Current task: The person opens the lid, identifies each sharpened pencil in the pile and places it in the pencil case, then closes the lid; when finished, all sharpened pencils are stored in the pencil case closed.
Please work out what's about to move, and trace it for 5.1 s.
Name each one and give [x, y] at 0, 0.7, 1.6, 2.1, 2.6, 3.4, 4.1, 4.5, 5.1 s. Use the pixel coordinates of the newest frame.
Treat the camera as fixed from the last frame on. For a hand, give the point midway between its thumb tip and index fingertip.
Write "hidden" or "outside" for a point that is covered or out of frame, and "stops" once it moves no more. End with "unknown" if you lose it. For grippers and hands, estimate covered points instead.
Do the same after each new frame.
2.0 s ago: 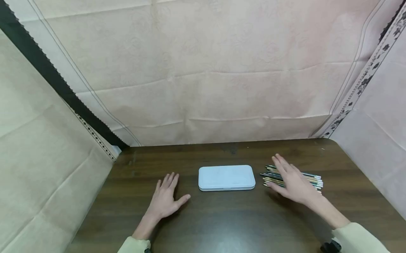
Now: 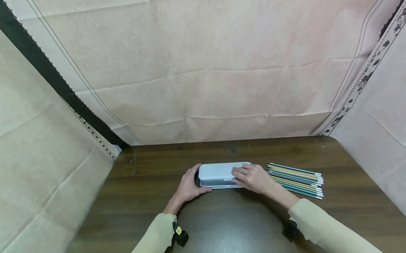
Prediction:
light blue pencil case with hinged lid: [226, 174] [226, 167] stops
pale blue pencil: [294, 191] [294, 191] [294, 191] [294, 191] [294, 191] [290, 190] [290, 190] [283, 185] [260, 177]
right hand: [229, 177] [246, 149] [247, 143] [256, 149] [298, 189] [307, 197] [307, 197] [296, 190] [272, 181]

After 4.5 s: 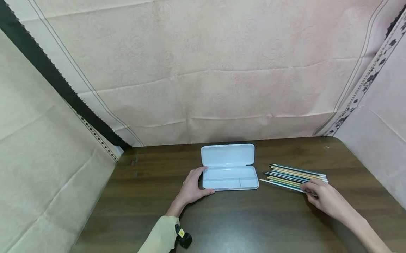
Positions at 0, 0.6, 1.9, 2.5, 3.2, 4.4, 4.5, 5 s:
pale blue pencil: [287, 186] [264, 179] [233, 176] stops
right hand: [301, 192] [276, 182] [243, 175] [241, 175] [249, 174] [314, 197] stops

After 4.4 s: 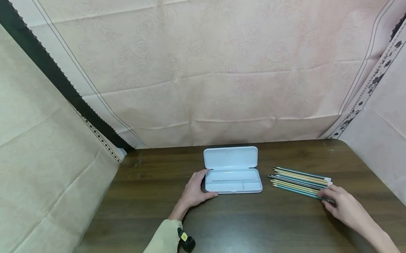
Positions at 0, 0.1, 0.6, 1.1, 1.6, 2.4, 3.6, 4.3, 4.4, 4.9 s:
teal pencil: [300, 193] [300, 193] [300, 193] [299, 193] [300, 193] [276, 182] [238, 177] [234, 179] [234, 179] [232, 176]
right hand: [319, 201] [319, 201] [320, 200] [316, 197] [318, 200] [287, 185] [248, 177] [245, 178] [245, 178] [259, 178]

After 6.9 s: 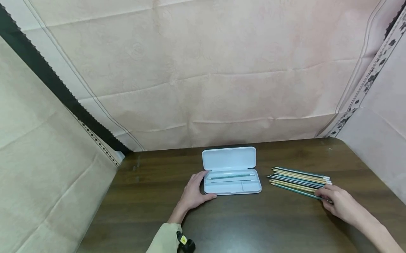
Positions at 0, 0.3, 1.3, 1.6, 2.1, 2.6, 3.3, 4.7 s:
teal pencil: [297, 191] [297, 190] [272, 181] [263, 178] [243, 178] [235, 178] [230, 180] [230, 179]
right hand: [318, 198] [317, 199] [287, 184] [276, 182] [258, 179] [250, 179] [244, 179] [315, 187]

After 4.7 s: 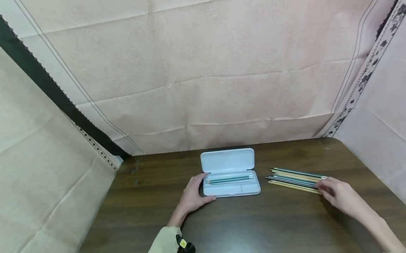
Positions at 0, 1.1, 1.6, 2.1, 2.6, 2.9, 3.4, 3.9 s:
yellow pencil: [296, 186] [296, 186] [296, 186] [295, 185] [288, 183] [283, 182] [266, 180] [251, 179]
right hand: [314, 187] [316, 192] [314, 193] [315, 191] [304, 188] [295, 186] [278, 182] [263, 180]

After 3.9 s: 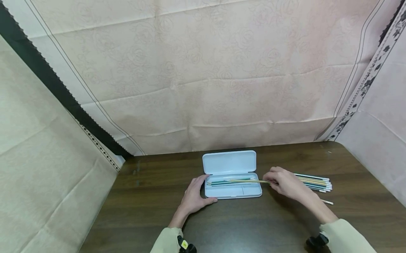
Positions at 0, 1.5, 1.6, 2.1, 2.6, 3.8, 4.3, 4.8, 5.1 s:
yellow pencil: [252, 181] [232, 183] stops
right hand: [265, 182] [246, 182] [247, 181] [289, 179] [312, 184] [315, 187] [315, 187] [313, 185] [308, 185]

